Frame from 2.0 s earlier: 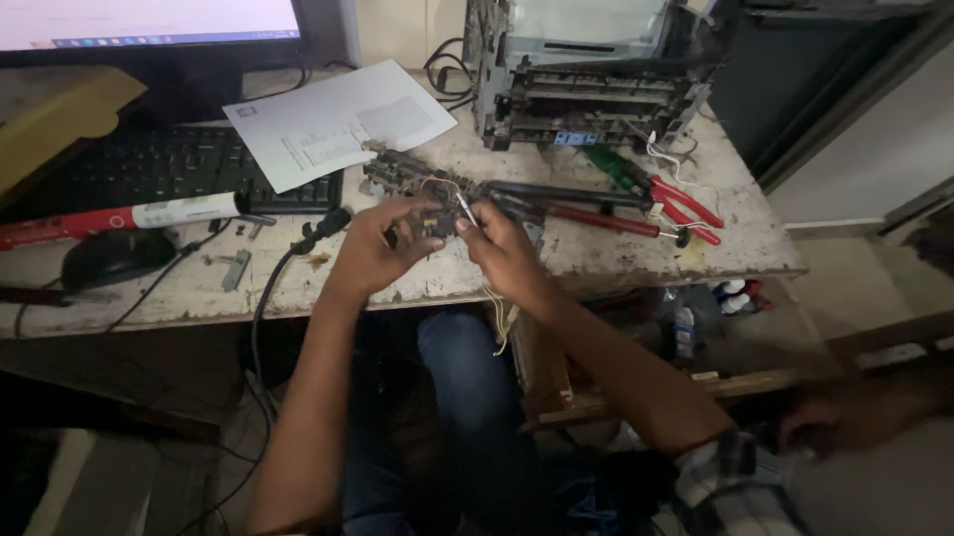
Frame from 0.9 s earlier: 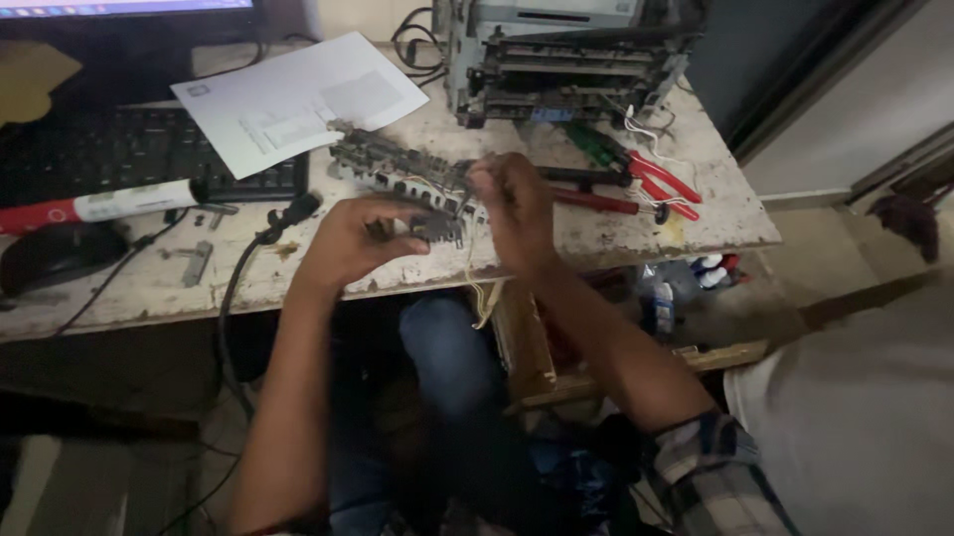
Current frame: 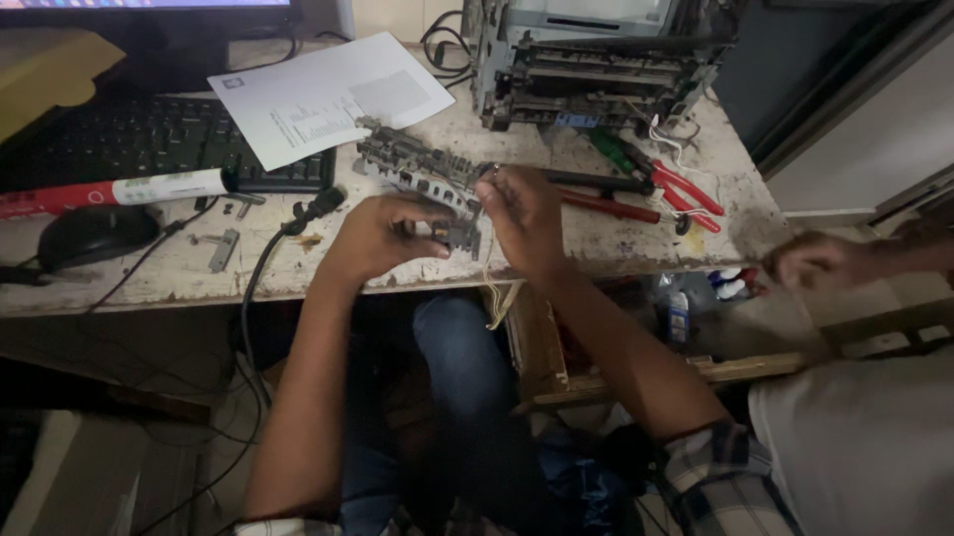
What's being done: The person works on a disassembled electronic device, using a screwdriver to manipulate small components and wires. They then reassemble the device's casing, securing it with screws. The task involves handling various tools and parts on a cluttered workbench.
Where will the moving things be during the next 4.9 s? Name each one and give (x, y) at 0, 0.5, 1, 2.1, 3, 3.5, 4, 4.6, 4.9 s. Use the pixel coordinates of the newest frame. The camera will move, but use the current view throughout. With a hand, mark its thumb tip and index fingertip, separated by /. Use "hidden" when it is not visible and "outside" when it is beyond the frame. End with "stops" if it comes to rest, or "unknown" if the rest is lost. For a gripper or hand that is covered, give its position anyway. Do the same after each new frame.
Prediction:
metal tweezers: (486, 188) (483, 195) (483, 195) (486, 192) (476, 200) (473, 205) stops
left hand: (447, 261)/(453, 216) (445, 261)/(453, 217) (445, 262)/(453, 218) (443, 262)/(450, 221) (445, 259)/(446, 221) (449, 252)/(435, 228) stops
right hand: (484, 189)/(489, 193) (468, 195)/(495, 195) (469, 198)/(493, 194) (489, 179)/(492, 139) (475, 191)/(488, 168) (475, 197)/(486, 165) (466, 200)/(477, 162) (460, 209)/(465, 159) (467, 202)/(479, 155)

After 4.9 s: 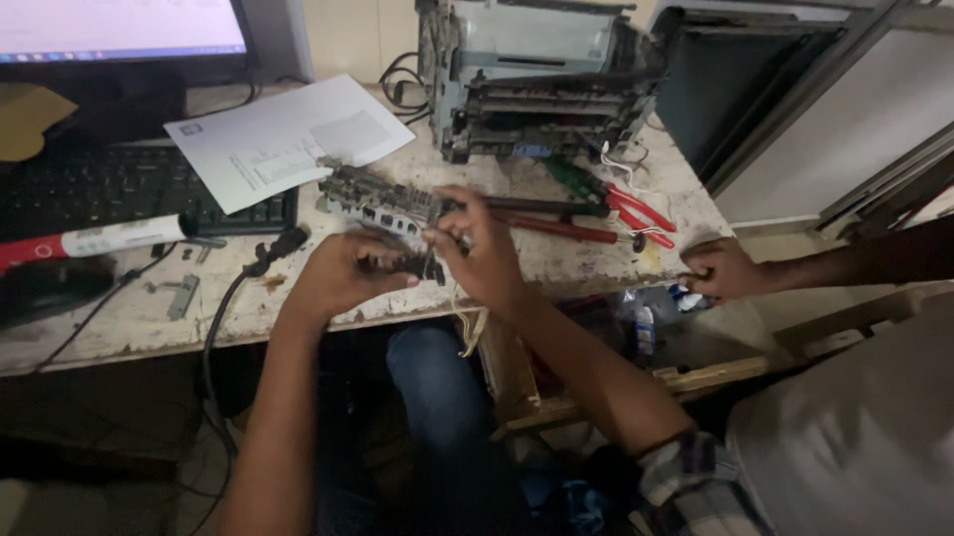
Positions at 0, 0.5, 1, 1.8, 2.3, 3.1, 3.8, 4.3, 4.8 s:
small dark plastic printer part: (413, 265) (411, 263) (411, 265) (407, 260) (406, 262) (394, 254) stops
left hand: (415, 289)/(404, 260) (412, 290)/(411, 253) (411, 287)/(409, 251) (406, 284)/(404, 250) (405, 281)/(404, 253) (389, 267)/(393, 237) (379, 261)/(386, 230) (385, 258)/(387, 233) (386, 257)/(390, 232)
right hand: (428, 234)/(437, 188) (432, 232)/(445, 193) (425, 242)/(428, 203) (428, 239)/(431, 198) (419, 247)/(427, 197) (418, 250)/(419, 200) (424, 242)/(423, 205) (435, 229)/(430, 215) (431, 238)/(423, 214)

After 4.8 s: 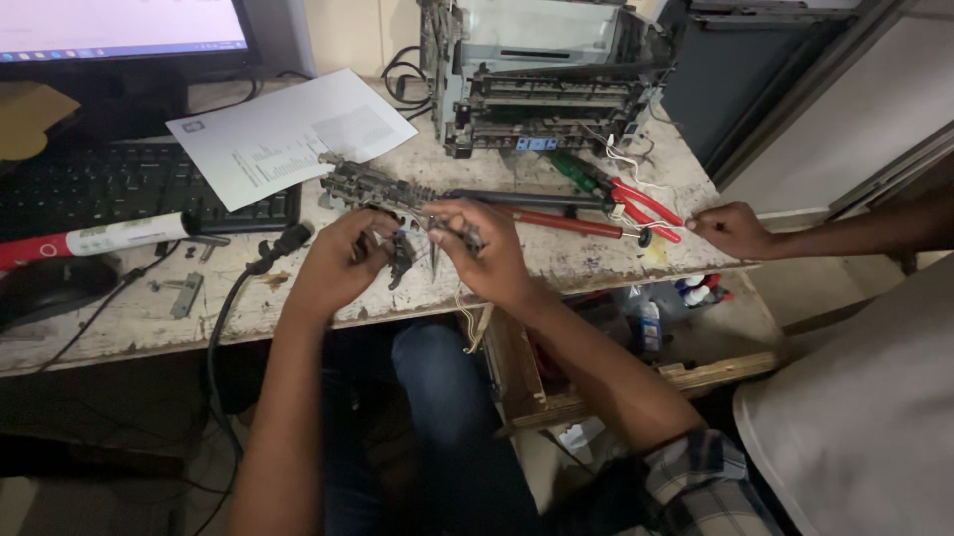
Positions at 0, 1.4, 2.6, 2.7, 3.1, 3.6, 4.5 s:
metal tweezers: (434, 249) (416, 259) (459, 196) (456, 188) (443, 203) (437, 212) (437, 241)
left hand: (389, 253)/(393, 228) (387, 240)/(370, 256) (387, 243)/(385, 227) (390, 249)/(389, 228) (395, 262)/(406, 239) stops
right hand: (434, 233)/(426, 209) (408, 266)/(414, 254) (465, 206)/(461, 213) (466, 205)/(464, 210) (452, 215)/(451, 216) (434, 224)/(438, 222) (417, 263)/(423, 245)

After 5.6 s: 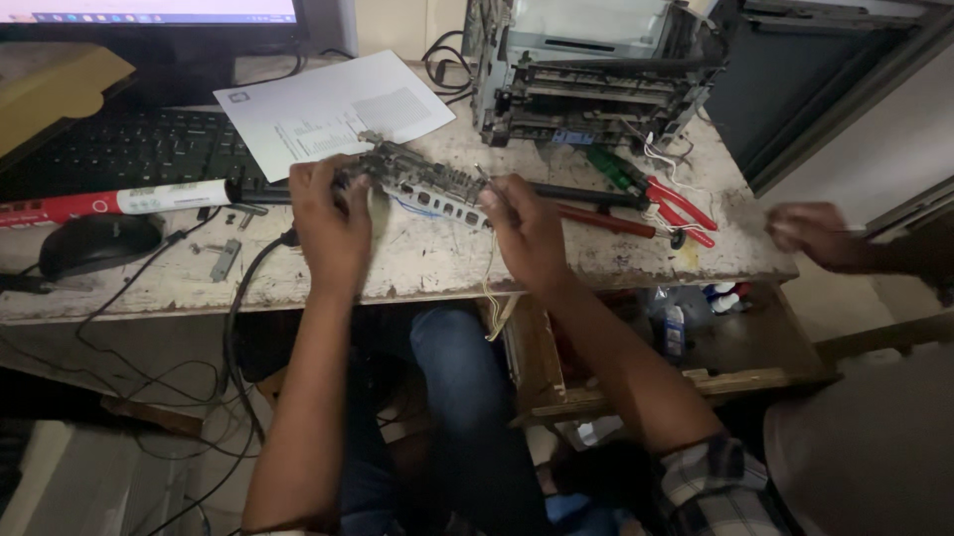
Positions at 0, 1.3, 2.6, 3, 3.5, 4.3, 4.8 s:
small dark plastic printer part: (355, 174) (372, 197) (378, 183) (378, 183) (378, 183) hidden hidden
metal tweezers: (490, 186) hidden (871, 280) hidden hidden hidden hidden
worn beige printer body: hidden outside outside outside outside (517, 242) (499, 233)
left hand: (363, 179)/(355, 164) (383, 200)/(376, 186) (734, 280)/(753, 202) outside outside (654, 460)/(671, 362) (625, 366)/(627, 289)
right hand: (487, 197)/(491, 199) (613, 154)/(608, 149) (842, 281)/(808, 280) outside/(934, 408) (838, 408)/(769, 411) (627, 374)/(590, 345) (548, 343)/(529, 361)

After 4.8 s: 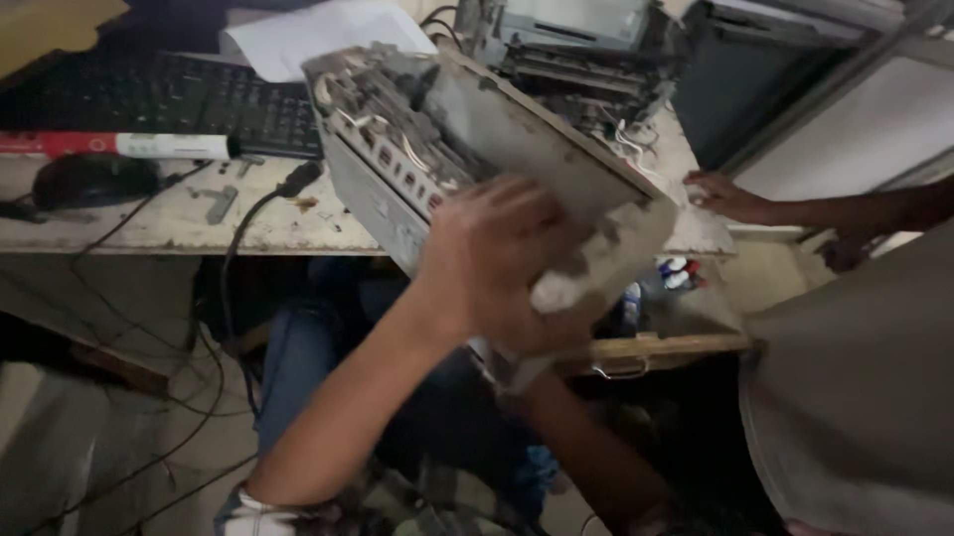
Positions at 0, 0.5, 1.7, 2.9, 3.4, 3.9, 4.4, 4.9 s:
metal tweezers: hidden hidden (676, 284) (682, 318) (674, 322) (662, 317) stops
worn beige printer body: (484, 194) (470, 195) (469, 198) (458, 182) (459, 179) (479, 180) (481, 190) (469, 195)
left hand: (583, 295)/(589, 235) (556, 296)/(568, 258) (479, 363)/(475, 339) (512, 332)/(499, 285) (517, 328)/(518, 317) (513, 349)/(507, 335) (511, 337)/(502, 338) (500, 321)/(478, 300)
right hand: (518, 301)/(501, 314) (576, 391)/(573, 414) (646, 231)/(606, 247) (654, 253)/(621, 278) (650, 260)/(639, 287) (630, 251)/(622, 289) (640, 264)/(627, 291) (641, 262)/(622, 276)

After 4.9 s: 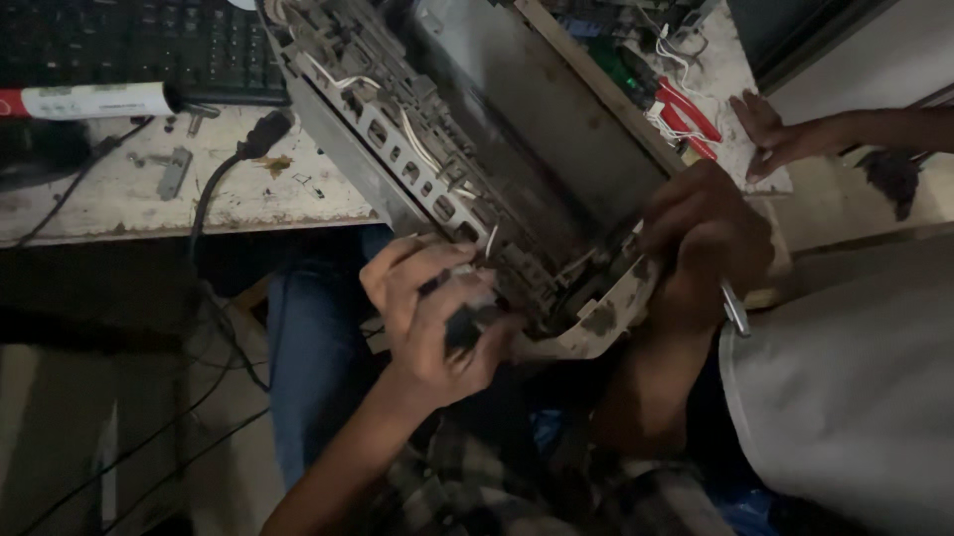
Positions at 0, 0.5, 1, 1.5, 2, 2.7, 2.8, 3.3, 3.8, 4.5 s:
metal tweezers: (733, 308) (730, 299) (764, 264) (900, 225) (726, 170) (610, 42) (609, 33) (890, 37) outside hidden
green-handled screwdriver: (629, 74) (629, 74) (629, 74) (629, 74) (629, 74) (716, 57) (734, 54) (865, 27) (452, 449) (384, 377)
left hand: (520, 303)/(493, 287) (502, 323)/(479, 262) (478, 357)/(474, 335) (486, 360)/(479, 337) (467, 352)/(459, 335) (399, 315)/(398, 305) (395, 316)/(395, 305) (383, 331)/(378, 316) (407, 511)/(387, 476) (325, 456)/(290, 434)
right hand: (714, 249)/(674, 251) (711, 232)/(662, 244) (748, 199)/(689, 207) (887, 168)/(813, 167) (708, 172)/(705, 180) (606, 53)/(631, 44) (596, 50)/(614, 44) (842, 39)/outside outside (457, 352)/(430, 321)

